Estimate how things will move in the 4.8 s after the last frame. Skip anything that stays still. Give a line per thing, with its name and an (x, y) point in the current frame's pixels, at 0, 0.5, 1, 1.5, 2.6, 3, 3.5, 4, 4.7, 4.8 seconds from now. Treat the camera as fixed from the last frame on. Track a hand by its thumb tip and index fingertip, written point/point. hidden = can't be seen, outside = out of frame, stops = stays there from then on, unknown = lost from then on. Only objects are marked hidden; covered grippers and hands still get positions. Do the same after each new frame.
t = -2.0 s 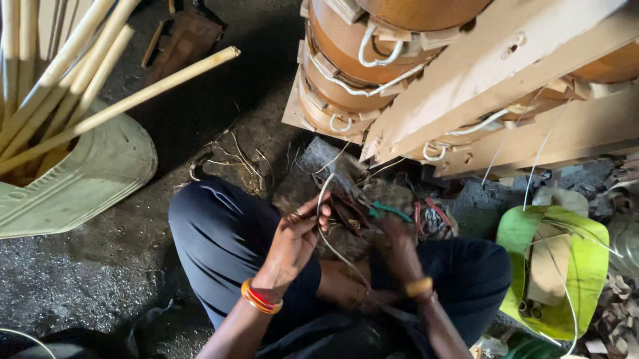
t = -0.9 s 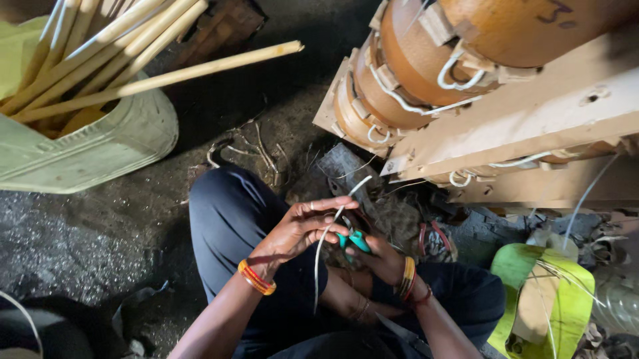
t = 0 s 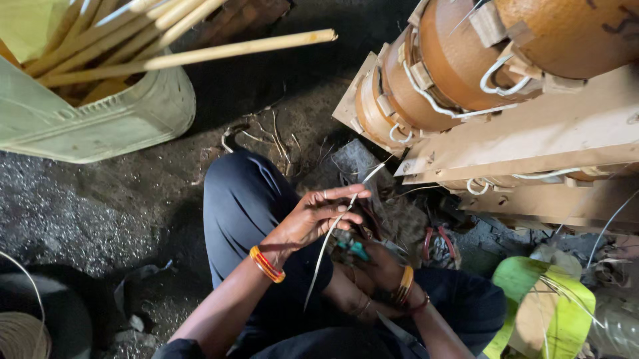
green-handled cutting pliers: (351, 246) (337, 254) (359, 236) (365, 239) (397, 235) (418, 255) stops
long white insulating sleeve: (329, 234) (317, 245) (329, 242) (351, 241) (387, 235) (442, 266) outside stops
short white insulating sleeve: hidden hidden (372, 185) (385, 198) (383, 179) (428, 217) (461, 229) (514, 248) stops
short white insulating sleeve: hidden hidden (378, 201) (390, 195) (388, 183) (430, 223) hidden hidden hidden hidden
thin coil lead wires: (609, 224) (609, 224) (609, 224) (609, 224) (609, 224) (609, 224) (623, 191) (609, 191) (601, 190) (601, 191)
left hand: (344, 210)/(360, 187) (344, 210)/(360, 188) (351, 218)/(360, 203) (359, 232)/(375, 214) (370, 209)/(380, 196) (417, 235)/(430, 231) (584, 191)/(596, 176) (567, 202)/(587, 181) stops
right hand: (353, 260)/(344, 242) (334, 266)/(323, 250) (352, 248)/(350, 238) (366, 253)/(361, 236) (389, 235)/(399, 216) (425, 228)/(425, 221) (442, 236)/(445, 227) (522, 236)/(539, 215) (513, 235)/(533, 211) (514, 236)/(535, 212)

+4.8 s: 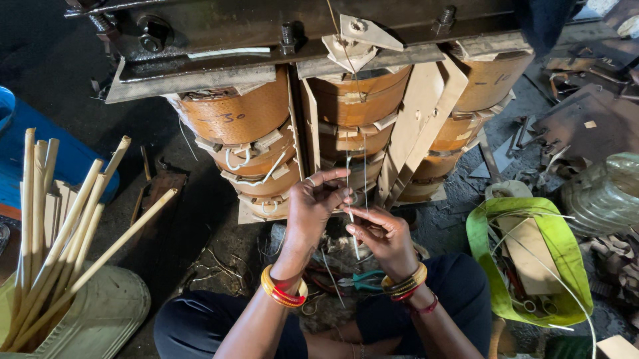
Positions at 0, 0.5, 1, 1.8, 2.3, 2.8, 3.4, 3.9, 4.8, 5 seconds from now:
short white insulating sleeve: (354, 237) (352, 215) (352, 166) (351, 156) (348, 149) (346, 161) (346, 155) stops
thin coil lead wires: (349, 175) (349, 168) (361, 179) (356, 176) (357, 176) (355, 179) (359, 189) (360, 190) (365, 192) (365, 193)
left hand: (348, 191)/(348, 171) (343, 183)/(348, 167) (347, 157)/(353, 153) (343, 155)/(353, 163) (342, 159)/(355, 169) (340, 149)/(348, 150) (349, 152)/(353, 148) (360, 148)/(355, 149) (364, 151)/(362, 150) (363, 151)/(362, 150)
right hand: (349, 231)/(345, 209) (353, 205)/(355, 194) (359, 170)/(359, 167) (361, 183)/(354, 186) (358, 182)/(352, 184) (356, 191)/(356, 188) (352, 263)/(351, 266) (360, 253)/(355, 240) (389, 230)/(385, 219) (389, 231)/(385, 219)

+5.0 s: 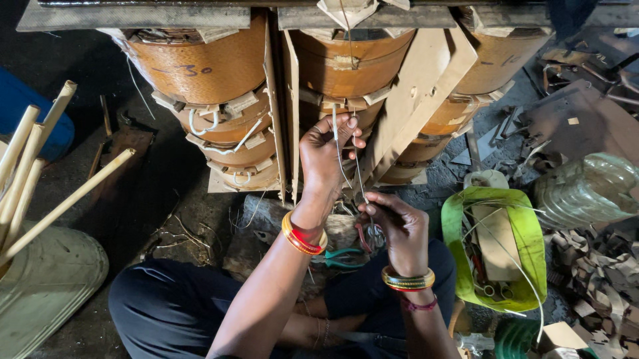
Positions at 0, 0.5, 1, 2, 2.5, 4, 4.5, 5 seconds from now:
short white insulating sleeve: hidden (384, 201) (366, 197) (360, 210) (356, 202) (348, 119) (350, 111) (354, 114)
left hand: (352, 122)/(352, 120) (356, 130)/(359, 127) (355, 174)/(359, 168) (352, 177)/(358, 171) (351, 175)/(355, 169) (346, 139)/(354, 142) (346, 115)/(352, 120) (350, 118)/(358, 123)
right hand: (371, 210)/(368, 198) (392, 226)/(392, 220) (374, 216)/(381, 209) (367, 231)/(358, 204) (364, 222)/(356, 198) (358, 172)/(352, 165) (354, 173)/(346, 167) (357, 139)/(348, 133)

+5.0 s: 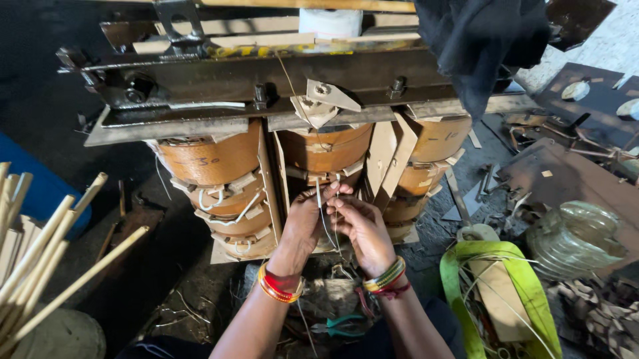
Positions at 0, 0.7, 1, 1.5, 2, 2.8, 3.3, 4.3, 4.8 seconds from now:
short white insulating sleeve: (318, 192) (320, 188) (321, 185) (322, 181) (324, 171) (325, 169) hidden hidden hidden
short white insulating sleeve: (337, 182) (338, 177) (338, 174) (339, 170) (336, 169) (336, 172) (340, 175) (340, 176) (347, 176)
thin coil lead wires: (330, 221) (336, 207) (334, 208) (327, 208) (328, 192) (335, 186) (333, 189) (334, 192) (337, 196)
left hand: (335, 186)/(342, 189) (344, 180)/(334, 181) (344, 176)/(333, 179) (303, 190)/(334, 186) (314, 185)/(329, 167) (314, 189)/(318, 184) (328, 184)/(322, 183) (326, 179)/(331, 172) (331, 184)/(334, 176)
right hand: (342, 202)/(334, 198) (341, 201)/(342, 189) (334, 199)/(330, 191) (333, 189)/(330, 188) (335, 191)/(329, 184) (333, 190)/(326, 190) (338, 186)/(327, 187) (334, 188)/(342, 187) (342, 191)/(337, 192)

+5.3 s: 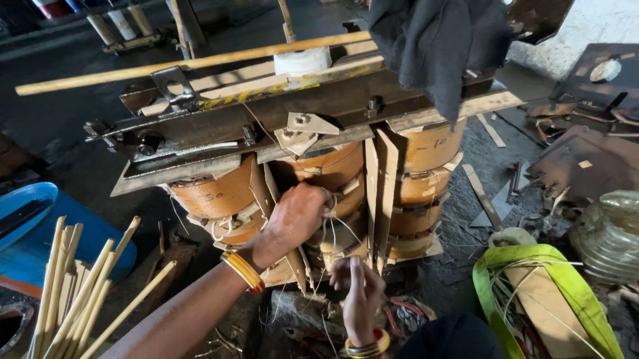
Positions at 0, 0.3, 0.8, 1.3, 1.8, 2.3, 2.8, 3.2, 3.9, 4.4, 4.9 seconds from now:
left hand: (319, 202)/(323, 198) (330, 220)/(330, 199) (317, 211)/(322, 204) (319, 209)/(323, 203) (321, 205)/(323, 199) (322, 208)/(323, 203) (321, 206)/(320, 199) (322, 213)/(323, 206) (319, 210)/(322, 202) (322, 217)/(320, 204) (319, 207)/(320, 201)
right hand: (356, 254)/(336, 261) (343, 227)/(348, 216) (335, 219)/(336, 213) (341, 220)/(330, 225) (327, 220)/(329, 217) (331, 227)/(337, 220) (339, 224)/(346, 222) (332, 220)/(327, 222) (341, 225)/(339, 225) (331, 224)/(326, 231) (334, 224)/(330, 228)

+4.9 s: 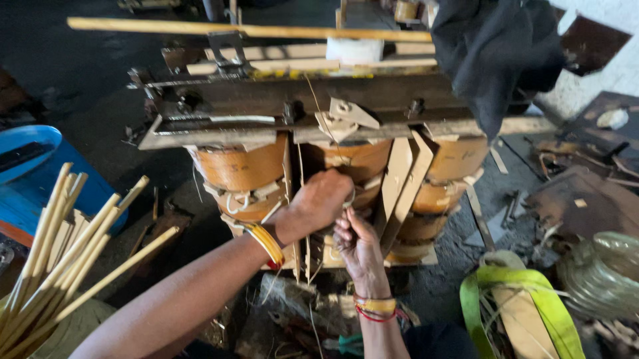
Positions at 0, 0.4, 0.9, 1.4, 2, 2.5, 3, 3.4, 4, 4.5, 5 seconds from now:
green-handled cutting pliers: (348, 344) (348, 344) (348, 344) (348, 344) (348, 344) (348, 344) (353, 341) (344, 275) (348, 248) (358, 309) (366, 311)
thin coil lead wires: (345, 212) (345, 213) (347, 209) (346, 214) (347, 238) (355, 252) (362, 233) (364, 232) (360, 224) hidden hidden
left hand: (340, 198)/(342, 193) (344, 202)/(342, 193) (344, 206)/(342, 191) (339, 205)/(340, 196) (353, 207)/(351, 197) (359, 205)/(360, 197) (350, 206)/(360, 199) (354, 211)/(358, 205) (353, 210)/(353, 208) (344, 218)/(344, 226) (357, 210)/(352, 199)
right hand: (351, 217)/(346, 220) (350, 213)/(352, 212) (346, 218)/(350, 215) (346, 222)/(353, 217) (349, 226)/(353, 218) (340, 271)/(335, 283) (364, 343)/(364, 325) (336, 287)/(332, 282) (334, 247)/(334, 251) (356, 316)/(357, 316) (364, 321)/(369, 319)

